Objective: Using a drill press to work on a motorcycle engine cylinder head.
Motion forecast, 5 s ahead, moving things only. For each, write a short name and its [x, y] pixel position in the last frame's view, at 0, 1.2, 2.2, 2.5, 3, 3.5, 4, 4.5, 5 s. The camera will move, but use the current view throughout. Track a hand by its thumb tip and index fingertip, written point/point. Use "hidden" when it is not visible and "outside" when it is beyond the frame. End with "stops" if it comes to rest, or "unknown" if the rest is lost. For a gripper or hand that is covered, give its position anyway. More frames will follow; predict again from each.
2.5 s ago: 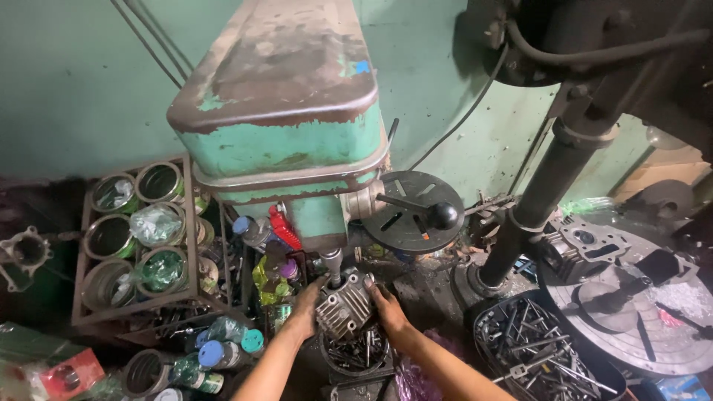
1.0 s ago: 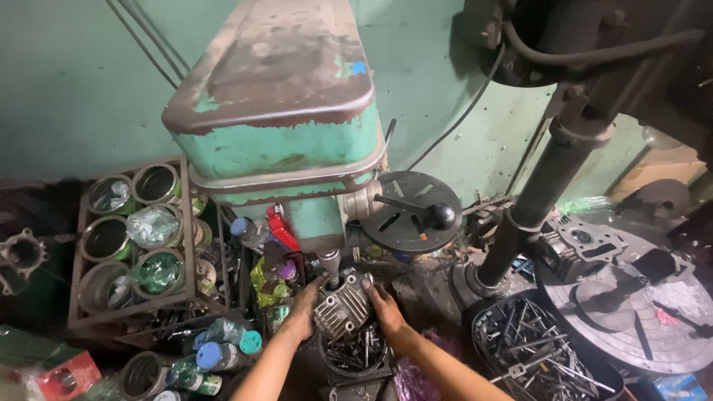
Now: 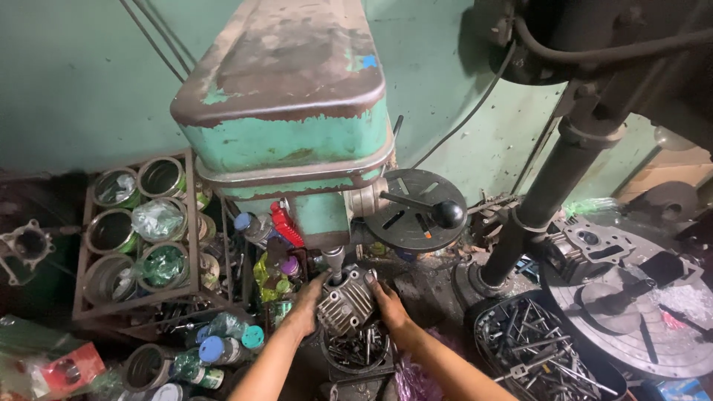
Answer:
left hand: [329, 270]/[338, 280] [319, 268]/[319, 279] [321, 276]/[325, 289] [319, 274]/[325, 289] [320, 271]/[327, 288] [321, 272]/[324, 290] [322, 272]/[330, 285] [323, 270]/[332, 286] [418, 260]/[405, 239]
right hand: [373, 279]/[366, 285] [378, 270]/[365, 286] [374, 271]/[357, 282] [374, 269]/[359, 279] [374, 270]/[357, 279] [375, 266]/[354, 283] [373, 276]/[353, 277] [376, 269]/[353, 277] [375, 277]/[376, 280]

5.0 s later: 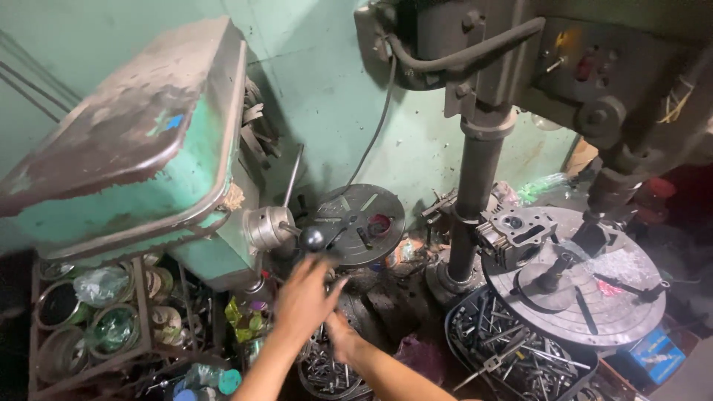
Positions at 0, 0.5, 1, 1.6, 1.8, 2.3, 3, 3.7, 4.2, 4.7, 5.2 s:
finned metal cylinder head: [293, 323] [296, 319] [295, 315] [281, 338] [294, 328] [290, 331] [294, 330] [295, 328] [298, 326] stops
left hand: [341, 284]/[329, 264] [388, 230]/[374, 226] [387, 228]/[375, 233] [332, 275]/[321, 258] [236, 332]/[218, 330] [253, 337]/[264, 329] [255, 342]/[263, 330] [268, 314]/[285, 318] stops
right hand: [316, 304]/[328, 304] [322, 342]/[326, 337] [335, 350]/[334, 345] [304, 301]/[302, 306] [307, 301]/[298, 310] [307, 301]/[296, 312] [308, 303]/[298, 315] [313, 303]/[303, 313] [316, 304]/[309, 309] stops

